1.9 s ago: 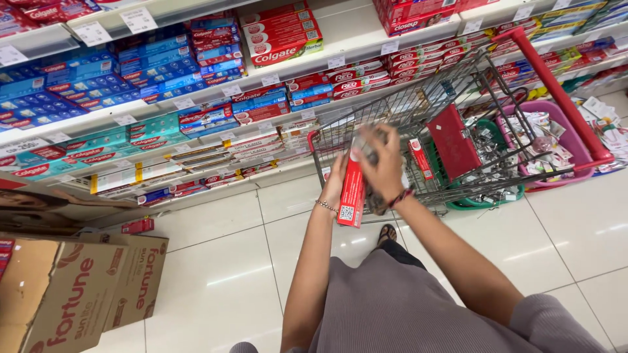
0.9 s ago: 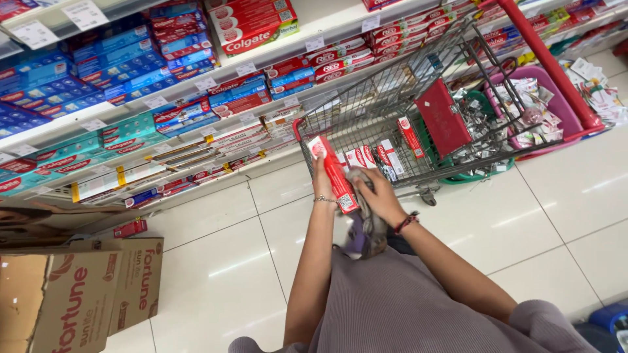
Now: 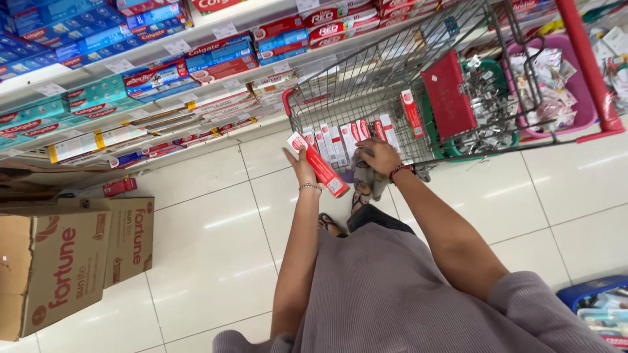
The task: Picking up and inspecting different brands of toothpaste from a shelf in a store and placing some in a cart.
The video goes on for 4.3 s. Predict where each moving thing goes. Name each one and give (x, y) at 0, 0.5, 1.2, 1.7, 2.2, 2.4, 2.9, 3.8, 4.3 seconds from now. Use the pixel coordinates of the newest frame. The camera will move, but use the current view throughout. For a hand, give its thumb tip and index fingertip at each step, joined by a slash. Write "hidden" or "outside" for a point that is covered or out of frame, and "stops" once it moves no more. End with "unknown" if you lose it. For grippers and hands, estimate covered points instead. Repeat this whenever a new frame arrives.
red Colgate Herbal toothpaste box: (318, 165) (308, 104) outside outside outside stops
red Colgate Herbal toothpaste box: (412, 114) (412, 114) (412, 114) (412, 114) (412, 114) (412, 114) (412, 114) (405, 115) (394, 115)
grey patterned cleaning cloth: (369, 175) (366, 173) (366, 173) (366, 173) (366, 173) (366, 173) (361, 177) (400, 147) (403, 154)
left hand: (301, 147)/(283, 148) (283, 105)/(264, 103) outside outside outside (284, 47)/(275, 17) (340, 137)/(338, 122) (402, 95)/(414, 88) (389, 112)/(381, 102)
right hand: (358, 153)/(359, 146) (345, 113)/(347, 91) outside outside outside (304, 52)/(304, 28) (358, 171)/(363, 157) (411, 140)/(406, 128) (418, 134)/(418, 124)

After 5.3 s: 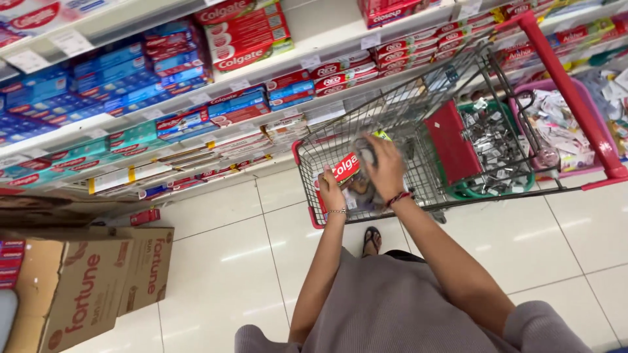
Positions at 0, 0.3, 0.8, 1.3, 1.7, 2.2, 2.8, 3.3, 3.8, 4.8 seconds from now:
red Colgate Herbal toothpaste box: (351, 164) (350, 149) (367, 156) (329, 165) (354, 170) (347, 184) (313, 196) (306, 210) (302, 196) (250, 39)
grey patterned cleaning cloth: (364, 173) (335, 184) (404, 159) (363, 194) (371, 161) (369, 164) (370, 225) (354, 199) (359, 216) (351, 207)
left hand: (325, 168)/(335, 172) (312, 165)/(322, 165) (322, 163)/(333, 163) (314, 152)/(320, 141) (343, 155)/(347, 139) (341, 166)/(345, 152) (301, 192)/(286, 189) (295, 208)/(267, 208) (292, 196)/(266, 191) (235, 68)/(216, 55)
right hand: (366, 162)/(366, 135) (343, 179)/(335, 158) (422, 122)/(416, 113) (362, 171)/(352, 157) (366, 125)/(367, 107) (368, 131)/(364, 126) (375, 206)/(383, 194) (361, 190)/(363, 174) (344, 190)/(358, 176) (285, 37)/(290, 13)

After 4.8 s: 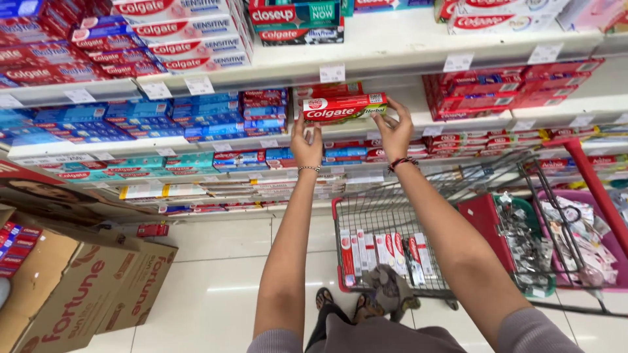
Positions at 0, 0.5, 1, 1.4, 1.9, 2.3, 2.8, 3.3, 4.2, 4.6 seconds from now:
red Colgate Herbal toothpaste box: (344, 108) (338, 99) (343, 91) (337, 87) stops
grey patterned cleaning cloth: (389, 290) (389, 290) (389, 290) (389, 290) (401, 285) (428, 272) (432, 246) (428, 244) (427, 246) (455, 236)
white Colgate Total toothpaste box: (371, 253) (371, 253) (371, 253) (371, 253) (371, 253) (371, 253) (371, 253) (378, 237) (380, 246) (402, 234)
left hand: (317, 126)/(303, 112) (330, 109)/(299, 93) (337, 104)/(305, 89) (356, 162)/(351, 138) (374, 245)/(378, 229) (388, 252)/(386, 236) (389, 251)/(386, 213) (389, 250)/(388, 214) (392, 242)/(383, 242) (403, 230)/(405, 230)
right hand: (374, 113)/(385, 95) (371, 92)/(377, 80) (368, 106)/(380, 79) (376, 162)/(387, 139) (389, 287)/(398, 267) (433, 274)/(429, 263) (428, 252)/(427, 239) (425, 254)/(426, 238) (426, 250)/(429, 239) (433, 237)/(442, 218)

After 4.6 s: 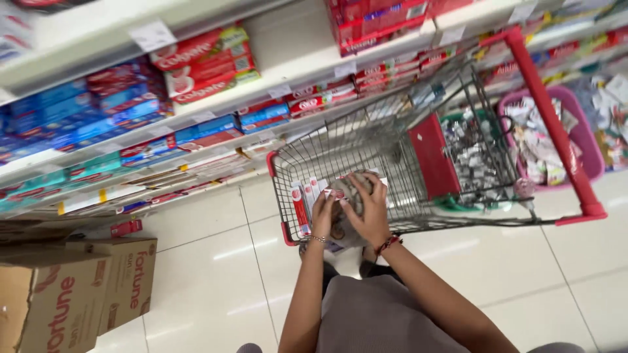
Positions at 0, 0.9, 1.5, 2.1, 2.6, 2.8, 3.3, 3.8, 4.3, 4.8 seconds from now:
grey patterned cleaning cloth: (346, 206) (399, 247) (432, 251) (397, 274) (393, 257) (370, 262) (361, 263) stops
white Colgate Total toothpaste box: (336, 194) (357, 175) (378, 176) (352, 198) (330, 203) (327, 213) (310, 202) (267, 87) outside outside
left hand: (332, 192)/(337, 190) (332, 181)/(344, 170) (355, 189)/(360, 170) (321, 173)/(320, 168) (298, 195)/(292, 192) (294, 210)/(289, 207) (284, 202)/(280, 200) (236, 109)/(203, 86) outside outside
right hand: (347, 200)/(352, 178) (382, 161)/(384, 143) (428, 154)/(427, 134) (366, 181)/(352, 173) (368, 204)/(373, 207) (359, 226)/(363, 207) (347, 206)/(344, 184) (321, 98)/(334, 82) outside outside

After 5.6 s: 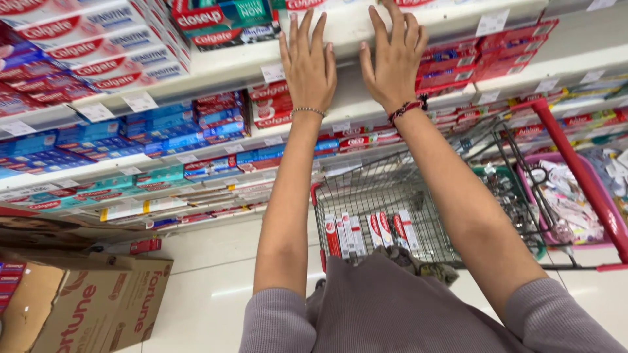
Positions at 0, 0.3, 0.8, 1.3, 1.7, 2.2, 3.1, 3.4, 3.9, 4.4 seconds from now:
grey patterned cleaning cloth: (417, 265) (417, 265) (402, 263) (403, 270) (403, 277) (405, 275) (391, 230) (357, 254) (372, 239) (327, 293)
white Colgate Total toothpaste box: (375, 230) (375, 230) (375, 230) (375, 230) (375, 230) (373, 243) (361, 223) (369, 204) (351, 208) (317, 232)
left hand: (331, 47)/(322, 16) (355, 135)/(354, 110) (359, 219)/(351, 201) (372, 228)/(365, 209) (378, 245)/(370, 205) (375, 234)/(366, 229) (341, 229)/(342, 228) (337, 219)/(341, 222) (314, 223)/(322, 216) (303, 218)/(301, 203)
right hand: (366, 46)/(373, 9) (368, 134)/(372, 110) (385, 234)/(404, 230) (388, 251)/(406, 248) (393, 252)/(406, 248) (396, 259)/(405, 244) (388, 213)/(390, 195) (348, 229)/(348, 208) (400, 199)/(394, 190) (332, 252)/(323, 238)

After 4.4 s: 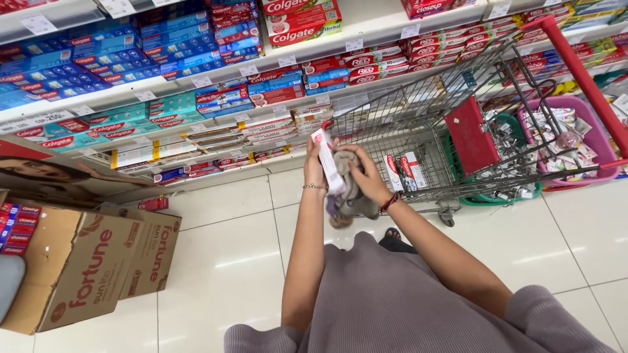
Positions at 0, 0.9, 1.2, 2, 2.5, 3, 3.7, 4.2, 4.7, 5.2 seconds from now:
grey patterned cleaning cloth: (347, 191) (367, 155) (375, 136) (399, 184) (403, 203) (406, 190) stops
white Colgate Total toothpaste box: (329, 163) (356, 164) (366, 162) (353, 189) (346, 183) (354, 165) outside outside outside outside
left hand: (318, 142)/(315, 130) (337, 126)/(353, 116) (353, 129)/(362, 118) (334, 175)/(326, 167) (325, 172)/(321, 166) (331, 157)/(326, 154) outside outside outside outside
right hand: (349, 165)/(341, 152) (356, 136)/(361, 122) (369, 128)/(377, 116) (399, 171)/(405, 160) (394, 176)/(401, 177) (400, 154)/(396, 145) outside outside outside outside

